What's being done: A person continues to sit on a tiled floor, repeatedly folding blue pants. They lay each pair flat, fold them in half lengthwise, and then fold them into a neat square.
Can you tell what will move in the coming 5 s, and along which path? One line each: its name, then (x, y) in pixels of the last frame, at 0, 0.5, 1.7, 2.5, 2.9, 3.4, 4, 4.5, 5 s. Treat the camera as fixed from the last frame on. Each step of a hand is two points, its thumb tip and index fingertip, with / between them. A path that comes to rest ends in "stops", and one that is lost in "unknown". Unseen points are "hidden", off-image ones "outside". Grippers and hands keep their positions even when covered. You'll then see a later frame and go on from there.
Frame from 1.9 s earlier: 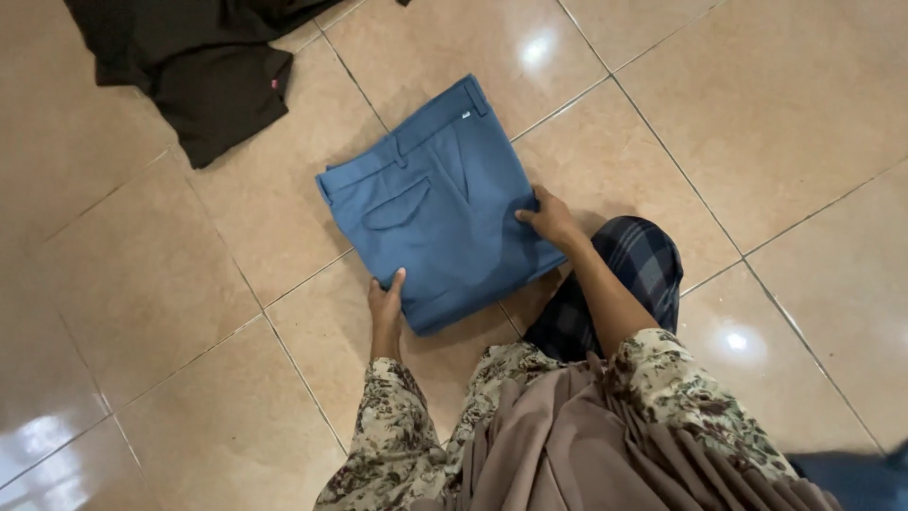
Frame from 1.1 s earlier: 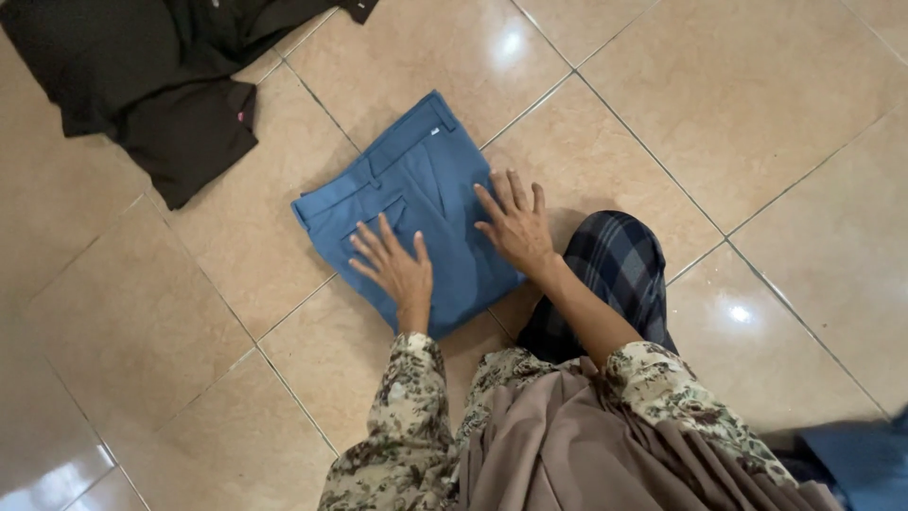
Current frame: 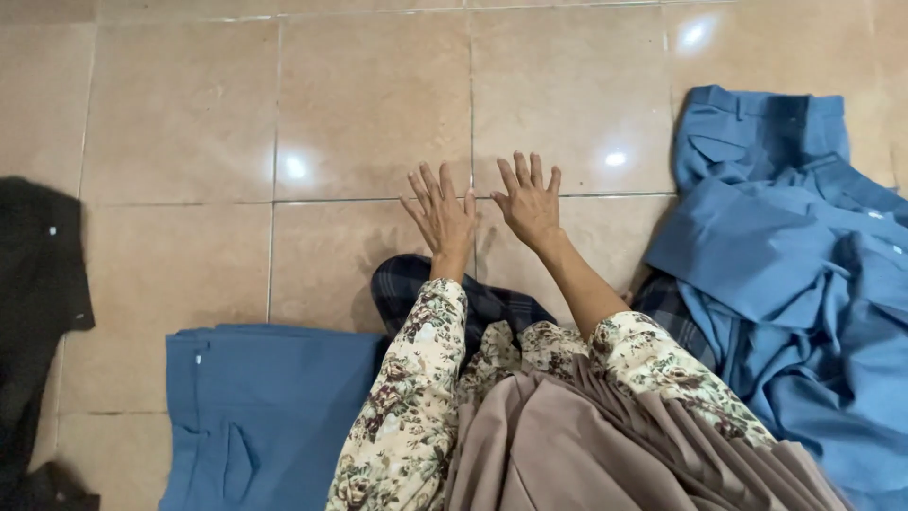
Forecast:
blue pants: (780, 277) (780, 277) (833, 334) (871, 316) (788, 296) (802, 264) (731, 281) (672, 275) (646, 153)
left hand: (470, 196)/(440, 166) (530, 186)/(508, 153) (698, 205)/(712, 181) (767, 175)/(717, 190) (664, 196)/(650, 198) (631, 171)/(638, 179) (561, 182)/(536, 187) (514, 152)/(498, 166) (460, 78)/(450, 84)
right hand: (490, 195)/(499, 161) (554, 184)/(570, 152) (718, 256)/(739, 239) (764, 230)/(762, 229) (838, 228)/(866, 223) (838, 144)/(845, 130) (596, 238)/(580, 233) (617, 298)/(628, 290) (684, 123)/(703, 126)

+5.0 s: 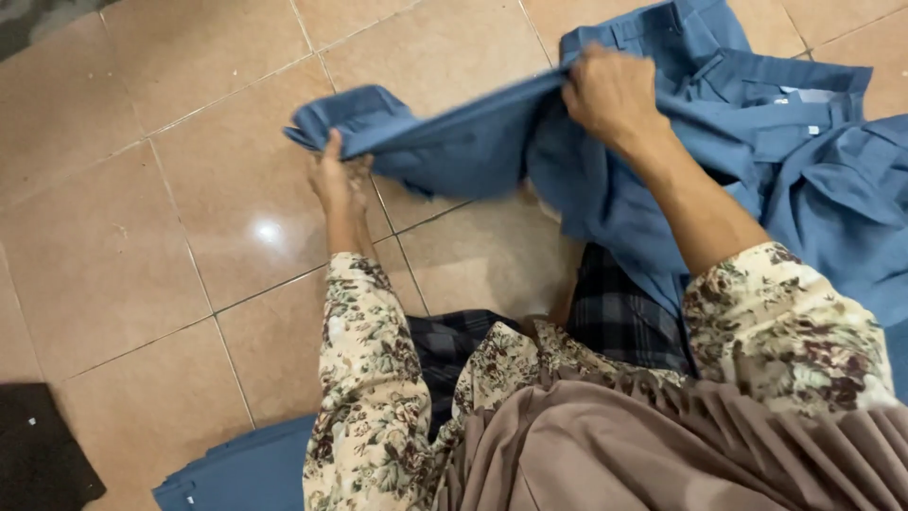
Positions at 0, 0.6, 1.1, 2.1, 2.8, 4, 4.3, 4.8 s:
blue pants: (532, 142) (439, 202) (433, 204) (407, 232) (401, 237) (398, 226) stops
left hand: (336, 134)/(331, 140) (296, 295)/(302, 313) (407, 240)/(427, 246) (255, 280)/(291, 281) (311, 245)/(310, 258) (317, 277)/(324, 292) (318, 255)/(327, 266) (354, 254)/(353, 270)
right hand: (566, 88)/(586, 83) (468, 244)/(470, 245) (426, 258)/(427, 253) (511, 251)/(510, 254) (551, 242)/(583, 213) (540, 205)/(558, 191) (541, 187)/(549, 177) (532, 238)/(549, 222)

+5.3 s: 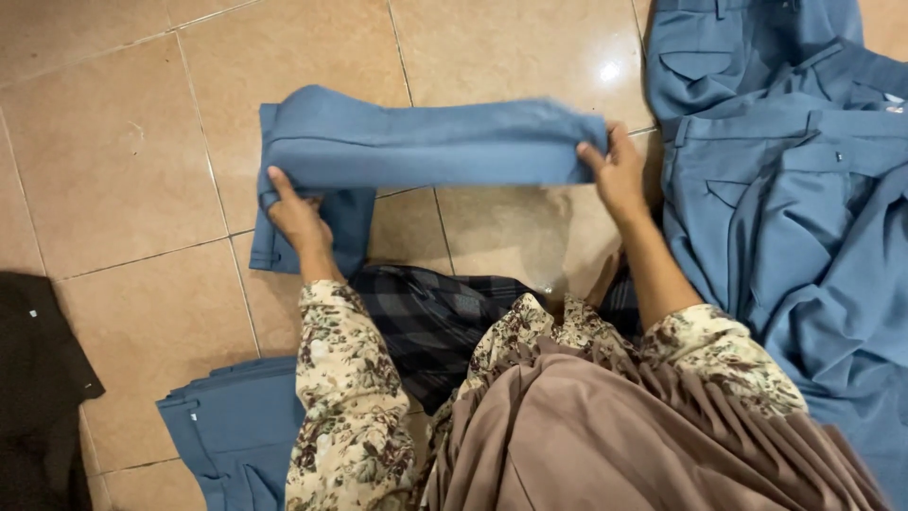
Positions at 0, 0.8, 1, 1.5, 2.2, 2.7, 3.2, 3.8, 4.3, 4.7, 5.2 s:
blue pants: (418, 149) (427, 183) (428, 185) (424, 193) (424, 191) (426, 193) (444, 188) (445, 192) (416, 192) (415, 193) (497, 168)
left hand: (275, 160)/(292, 170) (432, 226)/(431, 245) (427, 215)/(426, 237) (391, 235)/(377, 242) (417, 237)/(394, 209) (438, 254)/(437, 243) (466, 258)/(460, 254) (548, 229)/(549, 220) (420, 222)/(404, 215) (435, 243)/(420, 212) (557, 216)/(552, 186)
right hand: (579, 148)/(592, 133) (582, 153)/(590, 152) (578, 124)/(583, 121) (595, 186)/(599, 179) (577, 190)/(606, 175) (573, 182)/(590, 172) (597, 164)/(614, 143) (578, 135)/(599, 85) (555, 189)/(565, 168) (555, 183)/(565, 166) (587, 130)/(597, 81)

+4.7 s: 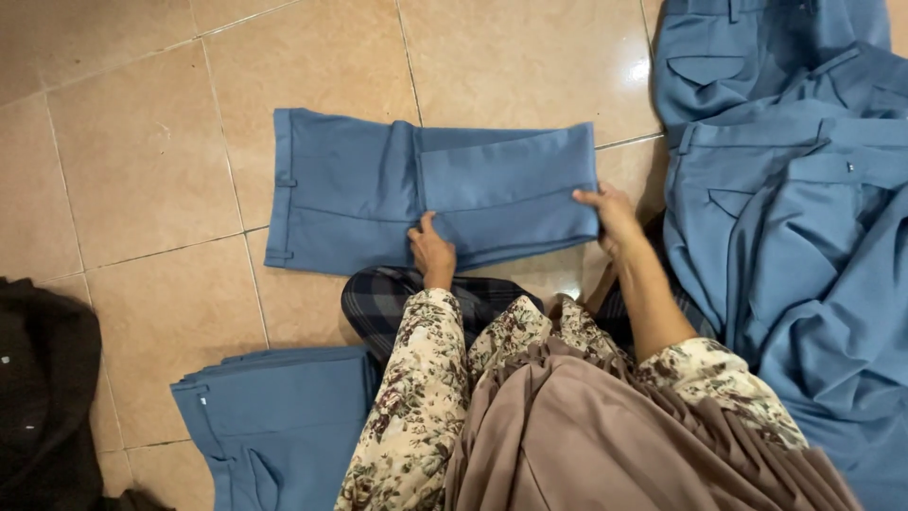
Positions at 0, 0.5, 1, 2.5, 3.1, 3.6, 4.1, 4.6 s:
blue pants: (428, 194) (513, 169) (485, 174) (459, 164) (499, 178) (494, 188) (449, 218) (283, 335)
left hand: (448, 243)/(434, 213) (572, 220)/(568, 189) (426, 205)/(414, 209) (471, 155)/(445, 125) (431, 220)/(412, 210) (459, 200)/(449, 205) (427, 195)/(419, 198) (307, 328)/(306, 333)
right hand: (569, 187)/(581, 170) (597, 136)/(609, 86) (524, 206)/(527, 182) (527, 250)/(519, 233) (567, 250)/(570, 234) (559, 195)/(574, 184) (521, 162)/(530, 146) (379, 250)/(380, 231)

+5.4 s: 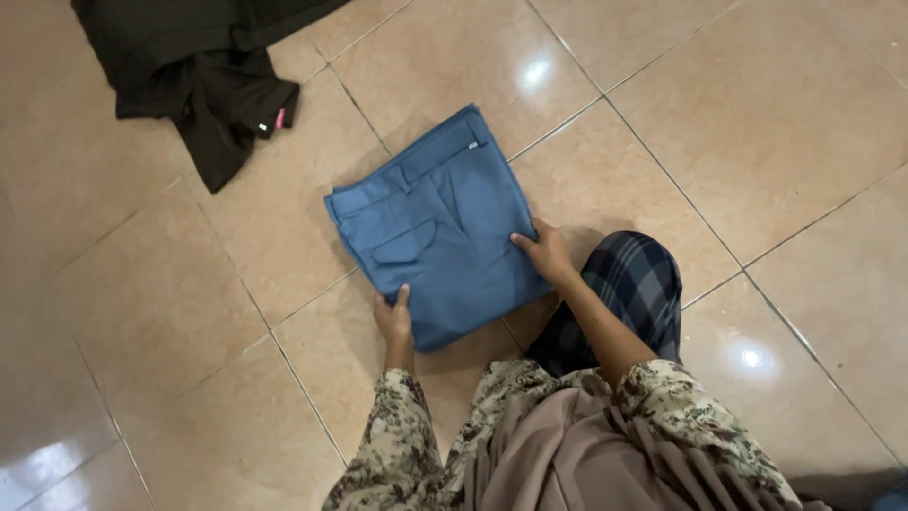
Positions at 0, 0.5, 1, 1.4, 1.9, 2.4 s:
blue pants: (440, 230) (397, 247) stops
left hand: (404, 280)/(377, 289) (446, 185)/(432, 155) (443, 201)/(430, 172) (382, 177)/(358, 155) (533, 173)/(521, 154) (544, 187)/(536, 167)
right hand: (510, 234)/(523, 217) (465, 225)/(461, 187) (456, 241)/(451, 208) (418, 200)/(413, 167) (558, 183)/(573, 153) (572, 184)/(590, 152)

